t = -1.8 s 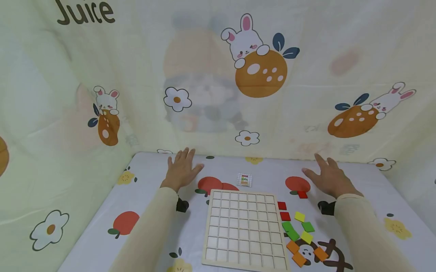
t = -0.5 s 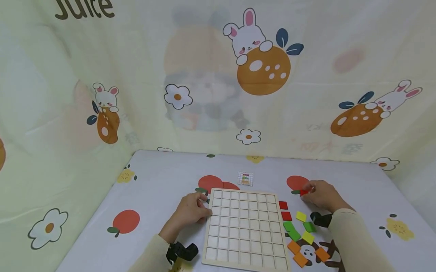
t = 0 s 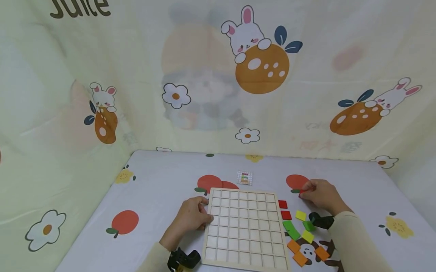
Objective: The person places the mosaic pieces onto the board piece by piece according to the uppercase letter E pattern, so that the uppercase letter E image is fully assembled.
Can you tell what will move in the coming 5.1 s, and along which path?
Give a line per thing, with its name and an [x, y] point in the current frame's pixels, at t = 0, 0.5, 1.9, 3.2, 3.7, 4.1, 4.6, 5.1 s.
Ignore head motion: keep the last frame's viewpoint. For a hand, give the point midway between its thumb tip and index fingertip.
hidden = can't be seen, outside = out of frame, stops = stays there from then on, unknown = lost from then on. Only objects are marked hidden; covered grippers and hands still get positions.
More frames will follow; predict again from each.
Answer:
red square mosaic tile: [302, 193] [300, 195] [270, 195] [256, 204] stops
right hand: [306, 192] [304, 194] [275, 196] [262, 204] [261, 203] [260, 203] [261, 202] [282, 196]

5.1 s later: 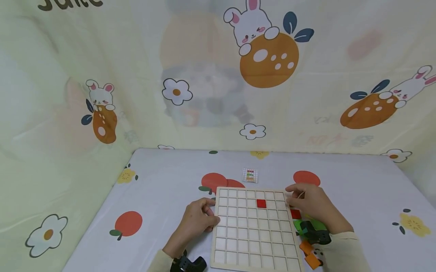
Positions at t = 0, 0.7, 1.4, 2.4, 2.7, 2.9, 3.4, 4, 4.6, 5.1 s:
red square mosaic tile: hidden [293, 202] [289, 199] [289, 201] [287, 201] [286, 200] [276, 199] [266, 201] [255, 201] [253, 202]
right hand: [290, 195] [297, 201] [292, 195] [291, 199] [291, 200] [290, 200] [279, 200] [270, 201] [260, 201] [259, 202]

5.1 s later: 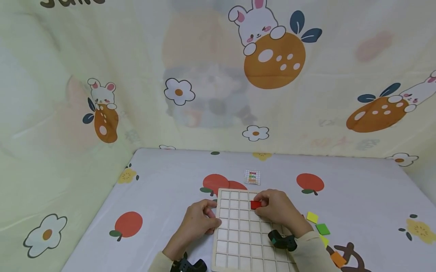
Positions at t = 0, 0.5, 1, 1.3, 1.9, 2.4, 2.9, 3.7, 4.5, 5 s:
red square mosaic tile: [301, 218] [301, 218] [301, 218] [301, 218] [301, 218] [301, 218] [300, 219] [301, 220] [293, 215] [283, 210]
right hand: [261, 205] [260, 204] [260, 205] [260, 205] [279, 196] [303, 213] [305, 218] [306, 217] [297, 214] [287, 212]

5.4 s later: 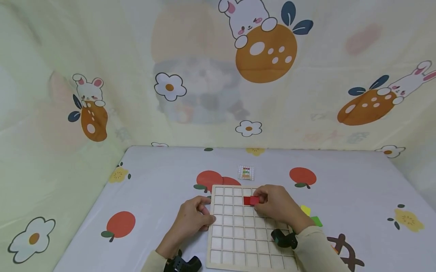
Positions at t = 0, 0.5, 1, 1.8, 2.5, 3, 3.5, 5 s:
red square mosaic tile: [255, 200] [240, 199] stops
yellow square mosaic tile: [306, 210] [306, 210] [306, 210] [306, 210] [306, 210] [306, 210] [306, 210] [292, 205]
right hand: [261, 201] [246, 200] [245, 200] [244, 200] [244, 199] [261, 191] [301, 203] [296, 206]

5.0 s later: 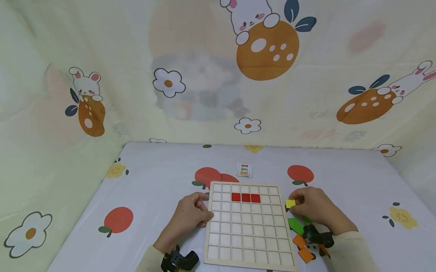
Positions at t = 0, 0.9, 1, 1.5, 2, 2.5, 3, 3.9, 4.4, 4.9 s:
yellow square mosaic tile: [290, 203] [251, 203] [248, 203] [238, 205] stops
right hand: [294, 204] [257, 204] [254, 204] [244, 206] [243, 207] [242, 206] [242, 206] [243, 205] [271, 203] [293, 215]

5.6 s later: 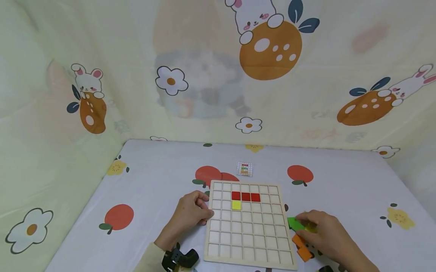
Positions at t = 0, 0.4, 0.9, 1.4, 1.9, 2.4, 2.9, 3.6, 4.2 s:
green square mosaic tile: [298, 227] [297, 224] [288, 223] [284, 221] [258, 218] [242, 216] [237, 215] stops
right hand: [299, 223] [298, 222] [290, 223] [285, 222] [261, 218] [245, 216] [241, 215] [241, 215] [251, 209]

